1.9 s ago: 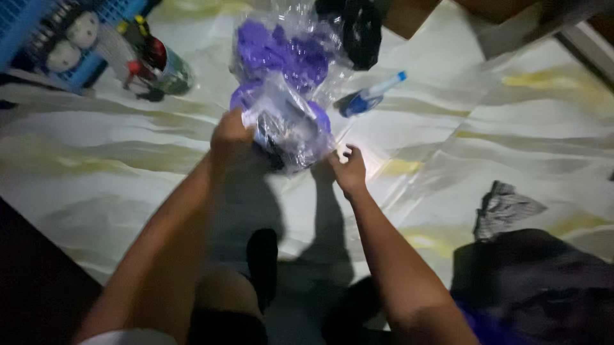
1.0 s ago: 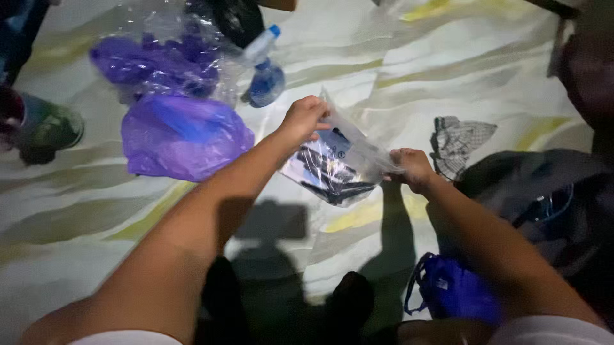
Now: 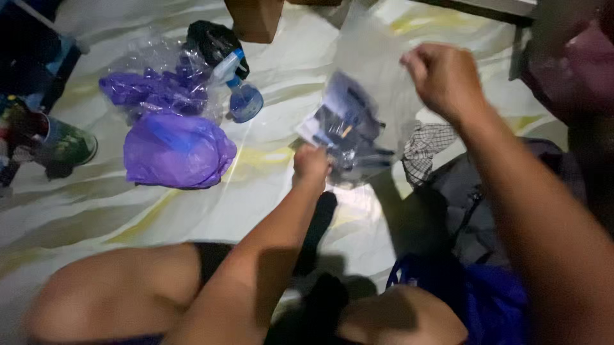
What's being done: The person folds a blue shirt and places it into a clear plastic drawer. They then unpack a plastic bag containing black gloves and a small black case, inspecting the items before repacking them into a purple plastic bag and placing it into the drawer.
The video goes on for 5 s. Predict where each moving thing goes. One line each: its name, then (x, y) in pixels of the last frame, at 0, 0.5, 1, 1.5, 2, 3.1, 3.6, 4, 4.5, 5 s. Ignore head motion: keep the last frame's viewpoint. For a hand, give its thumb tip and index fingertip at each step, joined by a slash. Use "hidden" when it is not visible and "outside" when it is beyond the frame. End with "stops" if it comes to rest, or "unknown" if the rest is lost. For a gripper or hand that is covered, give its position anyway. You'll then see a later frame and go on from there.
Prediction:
clear plastic bag with leaflet: (355, 115) (353, 131) (363, 153) (406, 58) (414, 45) (398, 62) (396, 53) (395, 50) (385, 42) (405, 23)
black remote-like case with gold band: (341, 129) (341, 129) (341, 129) (341, 129) (341, 129) (341, 129) (372, 97) (370, 93) (386, 80) (429, 80)
left hand: (322, 148)/(321, 154) (315, 135)/(312, 137) (319, 149)/(317, 151) (334, 106)/(329, 102) (421, 81)/(421, 86) (339, 104)/(337, 105) (343, 105)/(339, 106) (341, 99)/(339, 97) (334, 98)/(328, 83) (378, 93)/(380, 87)
right hand: (403, 57)/(407, 62) (482, 5)/(481, 5) (461, 77)/(471, 81) (434, 123)/(440, 121) (421, 101)/(422, 102) (408, 109)/(407, 107) (386, 96)/(389, 99) (380, 104)/(375, 104) (388, 95)/(386, 90) (431, 100)/(441, 88)

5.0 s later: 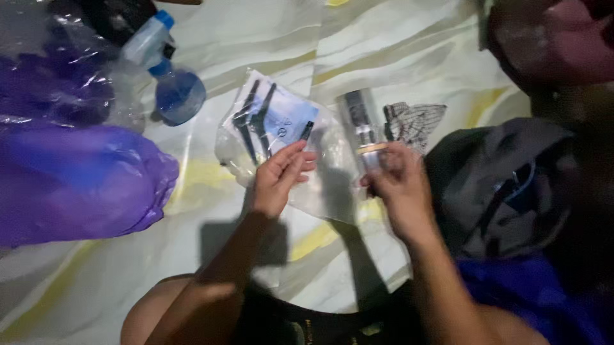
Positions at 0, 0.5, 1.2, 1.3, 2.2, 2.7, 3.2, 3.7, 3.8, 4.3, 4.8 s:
black remote-like case with gold band: (366, 139) (291, 153) (310, 181) (309, 178) (298, 150) (328, 172) (314, 160) (307, 169) (307, 174) (290, 176) (306, 197)
checkered cloth: (414, 125) (416, 127) (313, 132) (290, 151) (324, 162) (341, 149) (322, 143) (307, 170) (317, 165) (304, 183) (297, 162)
left hand: (298, 161)/(301, 145) (283, 161)/(288, 152) (283, 170)/(297, 161) (273, 166)/(295, 158) (289, 155)/(296, 146) (323, 171)/(314, 152) (302, 169)/(323, 161) (288, 165)/(307, 158) (282, 165)/(291, 155) (268, 166)/(293, 168) (280, 172)/(307, 173)
right hand: (371, 171)/(383, 149) (393, 149)/(410, 125) (306, 138)/(314, 123) (292, 171)/(300, 147) (311, 161)/(323, 154) (330, 145)/(337, 139) (319, 149)/(322, 147) (302, 187)/(314, 160) (314, 170)/(318, 156) (294, 194)/(306, 177) (295, 174)/(296, 159)

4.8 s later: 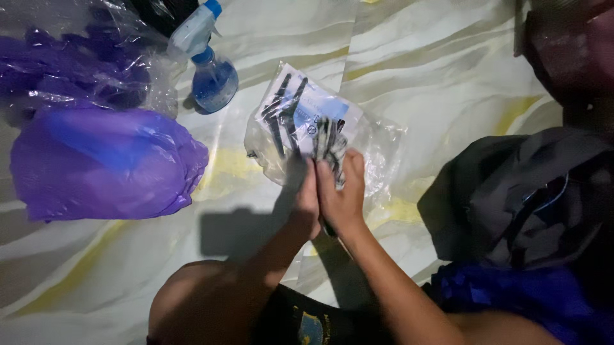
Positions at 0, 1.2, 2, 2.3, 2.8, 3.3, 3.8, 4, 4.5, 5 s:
clear plastic bag with leaflet: (324, 136) (324, 136) (324, 136) (324, 136) (324, 136) (327, 153) (324, 147) (323, 142) (315, 124) (277, 120)
black remote-like case with gold band: (321, 192) (312, 157) (312, 155) (284, 166) (302, 176) (377, 184) (428, 192) (420, 126) (379, 93) (386, 114)
checkered cloth: (329, 153) (327, 190) (349, 195) (452, 156) (425, 175) stops
left hand: (304, 164)/(328, 167) (296, 143)/(311, 139) (282, 136)/(297, 132) (256, 137)/(276, 136) (293, 148)/(298, 149) (323, 175)/(325, 167) (333, 205)/(335, 196) (307, 202)/(307, 197) (305, 171)/(301, 170) (299, 172)/(298, 161)
right hand: (322, 166)/(326, 151) (319, 188)/(336, 169) (333, 194)/(344, 185) (431, 157)/(470, 148) (358, 178)/(372, 161) (377, 200)/(390, 192) (415, 197)/(412, 194) (412, 139)/(419, 135) (381, 110)/(391, 106) (289, 167)/(286, 158)

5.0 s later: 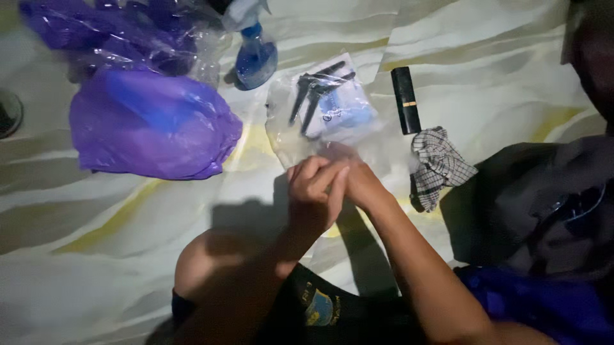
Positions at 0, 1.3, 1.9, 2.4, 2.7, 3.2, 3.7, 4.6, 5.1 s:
clear plastic bag with leaflet: (331, 120) (328, 147) (339, 144) stops
black V-shaped stand leg: (304, 82) (351, 265) (355, 183) (341, 158) (329, 142) (332, 139) (334, 146) (355, 153) (361, 171)
black V-shaped stand leg: (318, 90) (366, 262) (366, 183) (380, 155) (374, 147) (369, 149) (377, 146) (372, 168) (372, 168)
checkered cloth: (437, 165) (437, 165) (437, 165) (437, 165) (437, 165) (437, 165) (437, 165) (465, 178) (422, 172)
left hand: (343, 174)/(343, 163) (293, 132)/(278, 111) (330, 169)/(349, 173) (337, 162)/(332, 145) (331, 151)/(322, 123) (325, 151)/(319, 127) (318, 153)/(327, 146) (350, 170)/(346, 143) (355, 182)/(361, 161)
right hand: (326, 169)/(324, 159) (393, 316)/(389, 301) (362, 225)/(358, 214) (387, 190)/(390, 175) (376, 183)/(369, 167) (381, 177)/(374, 167) (394, 184)/(400, 174) (447, 188)/(468, 173) (420, 158)/(431, 148)

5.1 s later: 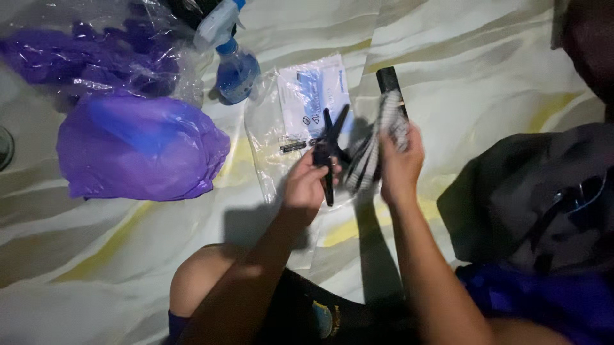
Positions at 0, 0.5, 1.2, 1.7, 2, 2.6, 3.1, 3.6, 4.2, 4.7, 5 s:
clear plastic bag with leaflet: (305, 132) (305, 132) (305, 132) (305, 132) (305, 132) (305, 132) (305, 132) (305, 132) (305, 152) (311, 152) (310, 153)
black V-shaped stand leg: (324, 153) (290, 148) (282, 153) (282, 153) (282, 153) (282, 153) (288, 154) (351, 165) (375, 223) (366, 226) (361, 223)
black V-shaped stand leg: (338, 146) (338, 146) (314, 147) (340, 164) (321, 158) (291, 152) (346, 161) (387, 174) (422, 220) (413, 217) (407, 212)
checkered cloth: (379, 142) (362, 161) (332, 180) (350, 140) (339, 164) (416, 182) stops
left hand: (325, 165)/(328, 144) (294, 147)/(288, 139) (307, 144)/(320, 140) (331, 163)/(340, 157) (316, 147)/(325, 143) (289, 144)/(290, 141) (296, 157)/(284, 152) (317, 198)/(309, 181) (311, 194)/(309, 193) (327, 185)/(328, 181) (330, 178)/(331, 175)
right hand: (382, 130)/(391, 118) (358, 173)/(373, 146) (329, 201)/(338, 172) (351, 150)/(360, 130) (340, 180)/(351, 160) (351, 166)/(366, 143) (331, 184)/(345, 178) (369, 191)/(378, 189) (415, 244)/(411, 240) (408, 243)/(402, 234) (401, 237)/(396, 230)

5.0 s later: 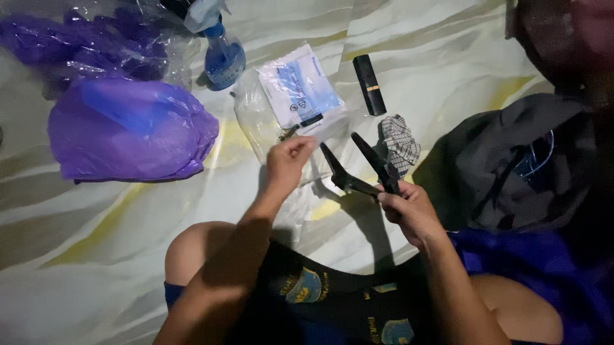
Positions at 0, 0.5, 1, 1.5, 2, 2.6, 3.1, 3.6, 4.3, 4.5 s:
clear plastic bag with leaflet: (293, 115) (286, 111) (287, 105) (282, 104) (289, 102) (261, 111) (274, 113) (305, 100) (316, 154) (318, 163)
black remote-like case with gold band: (369, 85) (369, 85) (369, 85) (369, 85) (367, 77) (300, 136) (313, 127) stops
black V-shaped stand leg: (342, 179) (319, 131) (319, 162) (283, 127) stops
black V-shaped stand leg: (386, 172) (342, 138) (327, 169) (295, 129) stops
left hand: (312, 143)/(314, 140) (320, 149)/(321, 144) (314, 135)/(315, 126) (296, 130)/(298, 122) (296, 130)/(298, 122) (297, 147)/(299, 136) (299, 180)/(300, 161) (234, 104)/(241, 96) (253, 175)/(255, 163) (272, 179)/(272, 178)
right hand: (380, 196)/(376, 191) (325, 147)/(325, 148) (332, 181)/(333, 169) (327, 149)/(328, 138) (364, 97)/(374, 83) (307, 156)/(315, 150) (346, 143)/(362, 121) (397, 46)/(388, 40) (397, 135)/(386, 127) (383, 153)/(384, 161)

